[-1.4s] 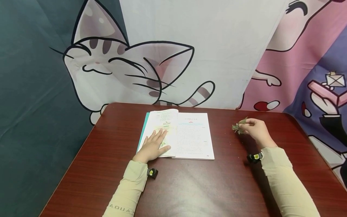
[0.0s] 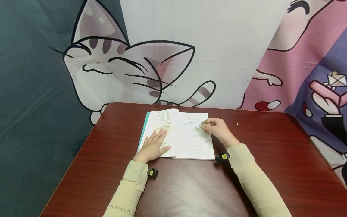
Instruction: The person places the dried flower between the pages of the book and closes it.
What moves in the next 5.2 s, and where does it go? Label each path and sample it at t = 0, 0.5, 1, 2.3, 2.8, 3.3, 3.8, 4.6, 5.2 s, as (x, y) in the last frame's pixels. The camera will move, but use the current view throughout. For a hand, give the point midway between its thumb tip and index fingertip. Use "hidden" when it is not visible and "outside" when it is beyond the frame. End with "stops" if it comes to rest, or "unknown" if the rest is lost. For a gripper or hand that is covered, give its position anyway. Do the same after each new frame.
dried green leafy sprig: (201, 128) (190, 127) (185, 130) (184, 131) (183, 129) (185, 131) stops
right hand: (202, 127) (191, 126) (186, 129) (183, 125) (177, 135) (171, 146) (173, 145) (173, 144) (171, 137)

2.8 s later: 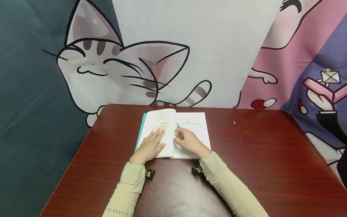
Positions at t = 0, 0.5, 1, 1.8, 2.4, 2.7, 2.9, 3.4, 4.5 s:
teal-covered storybook: (173, 134) (173, 134) (175, 134) (175, 133) (175, 132) (177, 131) (179, 132) (185, 133) hidden
left hand: (163, 138) (159, 136) (154, 132) (139, 128) (143, 125) (147, 120) (154, 122) (175, 131) unknown
right hand: (174, 136) (168, 147) (170, 145) (170, 144) (168, 138) (170, 135) (171, 133) (182, 121) unknown

